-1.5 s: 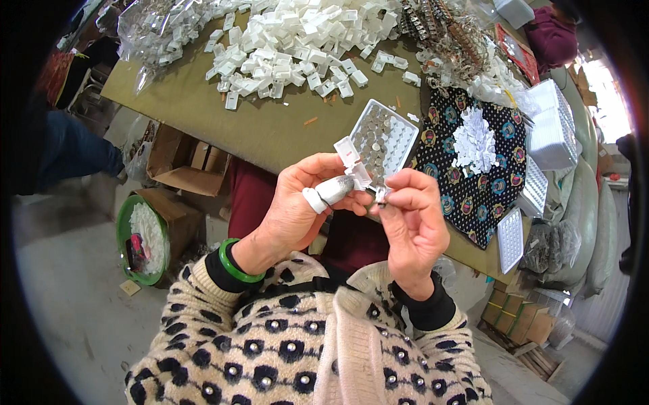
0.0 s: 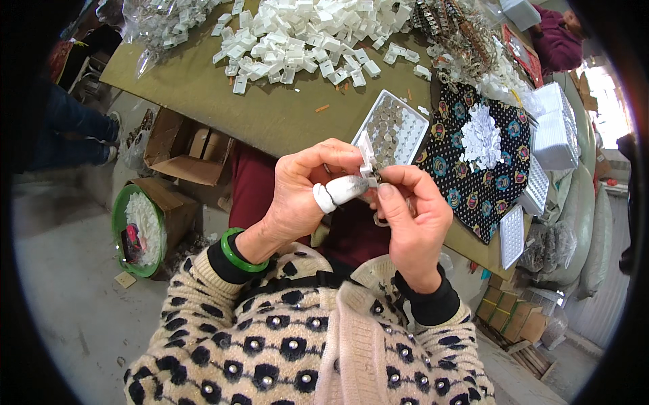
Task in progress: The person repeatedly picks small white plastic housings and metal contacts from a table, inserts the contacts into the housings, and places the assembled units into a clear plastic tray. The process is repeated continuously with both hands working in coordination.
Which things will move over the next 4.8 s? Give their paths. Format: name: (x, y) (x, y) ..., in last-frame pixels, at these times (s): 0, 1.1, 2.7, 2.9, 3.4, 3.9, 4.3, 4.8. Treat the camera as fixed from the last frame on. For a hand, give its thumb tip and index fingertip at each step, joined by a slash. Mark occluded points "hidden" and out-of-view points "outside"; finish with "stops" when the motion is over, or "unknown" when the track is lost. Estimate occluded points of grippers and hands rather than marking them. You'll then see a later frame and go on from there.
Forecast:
white hinged plastic housing: (367, 160) (360, 159) (343, 163) (341, 163) (352, 173) (350, 171) (350, 168) (358, 168)
coiled wire with metal contact: (381, 211) (386, 210) (357, 206) (356, 205) (357, 204) (358, 205) (387, 208) (389, 203)
left hand: (359, 191)/(359, 163) (357, 177)/(352, 160) (340, 171)/(335, 157) (337, 172)/(334, 157) (348, 177)/(341, 161) (346, 178)/(343, 164) (349, 181)/(344, 168) (357, 183)/(343, 172)
right hand: (380, 184)/(379, 174) (377, 194)/(377, 181) (346, 226)/(347, 222) (350, 228)/(349, 224) (334, 248)/(335, 235) (341, 246)/(345, 234) (368, 200)/(374, 194) (372, 197)/(380, 197)

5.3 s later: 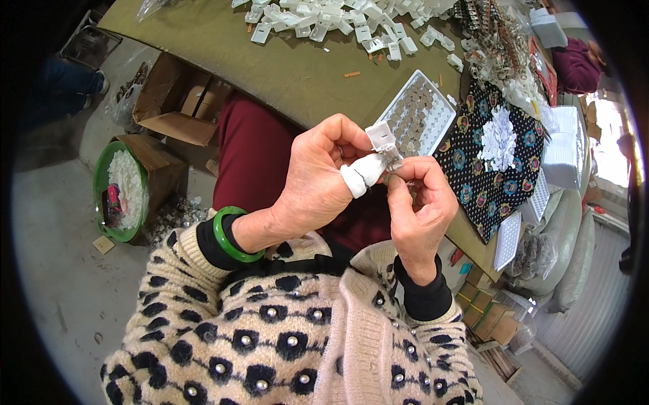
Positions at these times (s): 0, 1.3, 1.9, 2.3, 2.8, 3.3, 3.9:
white hinged plastic housing: (385, 146) (372, 136) (375, 143) (367, 133) (369, 139) (375, 144) (365, 138)
coiled wire with metal contact: (411, 188) (401, 184) (397, 190) (398, 193) (394, 188) (404, 186) (393, 182)
left hand: (384, 163)/(368, 149) (369, 151)/(354, 135) (374, 158)/(361, 138) (363, 145)/(353, 129) (368, 153)/(356, 134) (374, 158)/(358, 135) (358, 146)/(360, 139)
right hand: (392, 179)/(401, 179) (384, 163)/(394, 162) (376, 172)/(385, 171) (378, 172)/(386, 169) (376, 174)/(382, 175) (384, 165)/(391, 169) (378, 164)/(383, 169)

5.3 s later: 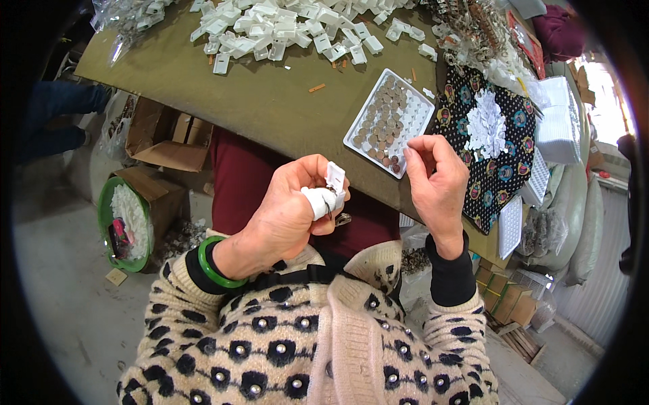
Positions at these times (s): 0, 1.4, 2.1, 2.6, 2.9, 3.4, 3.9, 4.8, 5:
white hinged plastic housing: (335, 183) (372, 165) (364, 174) (379, 164) (382, 164) (382, 172) (394, 189) (379, 191) (375, 185)
coiled wire with metal contact: (343, 219) hidden (356, 212) (358, 217) (359, 219) (359, 225) (362, 236) (359, 228) (357, 230)
silver button cell: (407, 148) (373, 175) hidden hidden hidden hidden hidden hidden hidden
silver button cell: hidden hidden (406, 160) (395, 167) (394, 173) (382, 183) hidden hidden hidden
left hand: (344, 190)/(336, 184) (365, 185)/(365, 164) (366, 185)/(366, 172) (360, 172)/(377, 154) (359, 170)/(374, 154) (361, 180)/(373, 167) (372, 198)/(383, 183) (362, 188)/(373, 175) (358, 179)/(371, 169)
right hand: (408, 155)/(412, 152) (384, 182)/(383, 173) (407, 171)/(407, 161) (406, 174)/(405, 162) (399, 177)/(405, 167) (385, 186)/(395, 175) (395, 196)/(398, 167) (388, 182)/(394, 174) (368, 198)/(382, 183)

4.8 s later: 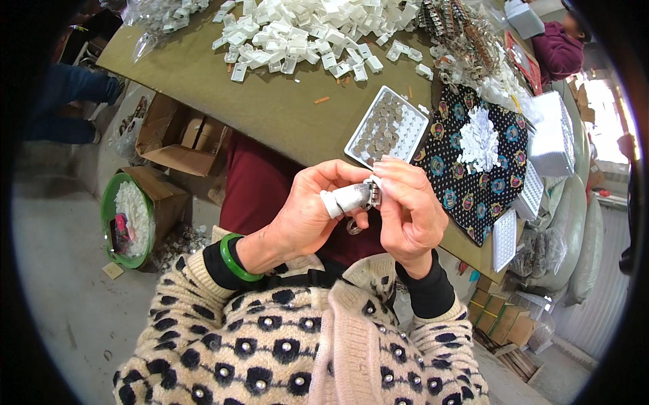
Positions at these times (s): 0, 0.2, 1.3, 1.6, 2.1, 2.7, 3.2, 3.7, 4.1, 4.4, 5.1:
white hinged plastic housing: (373, 191) (370, 186) (374, 196) (375, 199) (375, 201) (376, 205) (367, 197) (350, 178) (345, 169) (356, 169) (334, 164)
small white plastic tab: hidden hidden (467, 164) (464, 165) (388, 200) (383, 203) hidden hidden hidden hidden hidden
coiled wire with metal contact: hidden hidden hidden hidden hidden hidden hidden (448, 74) (459, 93) (442, 122) (398, 168)
left hand: (357, 188)/(369, 179) (354, 181)/(367, 173) (358, 184)/(366, 178) (359, 191)/(370, 181) (358, 190)/(371, 185) (365, 197)/(370, 190) (363, 193)/(368, 185) (348, 175)/(360, 167) (348, 168)/(360, 165) (357, 165)/(369, 150) (363, 173)/(370, 149)
right hand: (381, 184)/(386, 175) (363, 199)/(375, 183) (469, 169)/(472, 167) (465, 170)/(467, 170) (391, 202)/(397, 200) (389, 207)/(394, 204) (406, 171)/(408, 166) (451, 82)/(456, 84) (467, 78)/(466, 83) (466, 106)/(457, 107) (385, 175)/(389, 162)

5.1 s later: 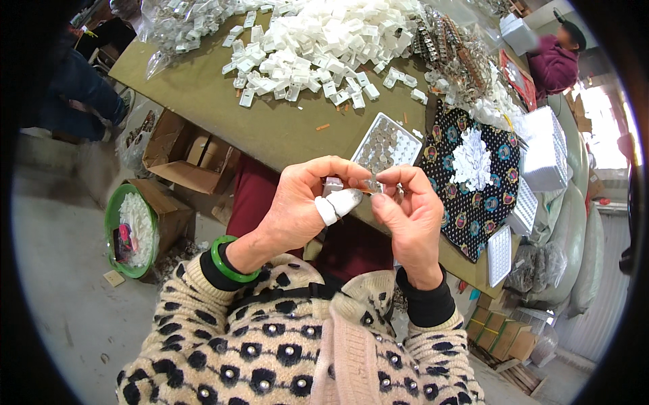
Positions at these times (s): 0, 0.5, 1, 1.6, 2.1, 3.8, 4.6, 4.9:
coiled wire with metal contact: (390, 189) (391, 205) (376, 211) (354, 215) (375, 220) (379, 201) (379, 217) (377, 211)
white hinged plastic housing: hidden hidden hidden hidden (231, 72) (361, 181) (353, 177) (362, 176)
left hand: (359, 194)/(365, 172) (354, 191)/(355, 186) (349, 203)/(356, 207) (337, 210)/(344, 209) (225, 72)/(223, 66) (349, 194)/(352, 182) (352, 190)/(364, 167) (351, 193)/(363, 172)
right hand: (378, 196)/(382, 184) (371, 199)/(375, 189) (382, 208)/(385, 211) (358, 220)/(361, 211) (376, 206)/(376, 197) (378, 204)/(383, 202) (388, 198)/(388, 188) (380, 199)/(384, 191)

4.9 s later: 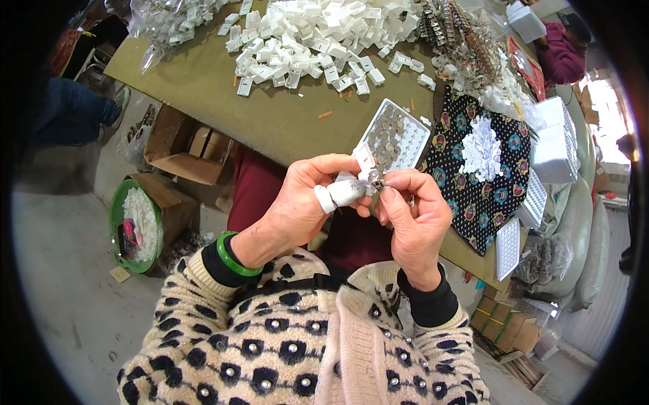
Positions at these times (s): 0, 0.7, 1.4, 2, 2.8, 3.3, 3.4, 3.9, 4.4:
coiled wire with metal contact: (383, 205) (383, 228) (379, 214) (363, 221) (353, 222) (347, 222) (347, 218) (356, 216) hidden
white hinged plastic housing: (367, 167) (368, 176) (362, 176) (350, 169) (363, 198) (346, 191) (343, 191) (355, 181) (363, 172)
white plastic housing: hidden (337, 185) (332, 187) (331, 194) (330, 202) (324, 195) (323, 192) (325, 186) (327, 184)
silver button cell: hidden hidden hidden hidden hidden (400, 126) (400, 126) (411, 137) (396, 167)
left hand: (355, 185)/(368, 162) (360, 202)/(358, 178) (359, 183)/(352, 172) (341, 174)/(353, 161) (360, 210)/(361, 194) (345, 200)/(341, 191) (346, 198)/(338, 189) (343, 190)/(353, 175) (358, 191)/(359, 168)
right hand: (387, 191)/(390, 182) (379, 200)/(380, 192) (377, 199)/(376, 196) (370, 197)/(375, 183) (387, 193)/(387, 183) (402, 129)/(406, 126) (404, 132)/(407, 128) (416, 145)/(415, 136) (398, 174)/(403, 165)

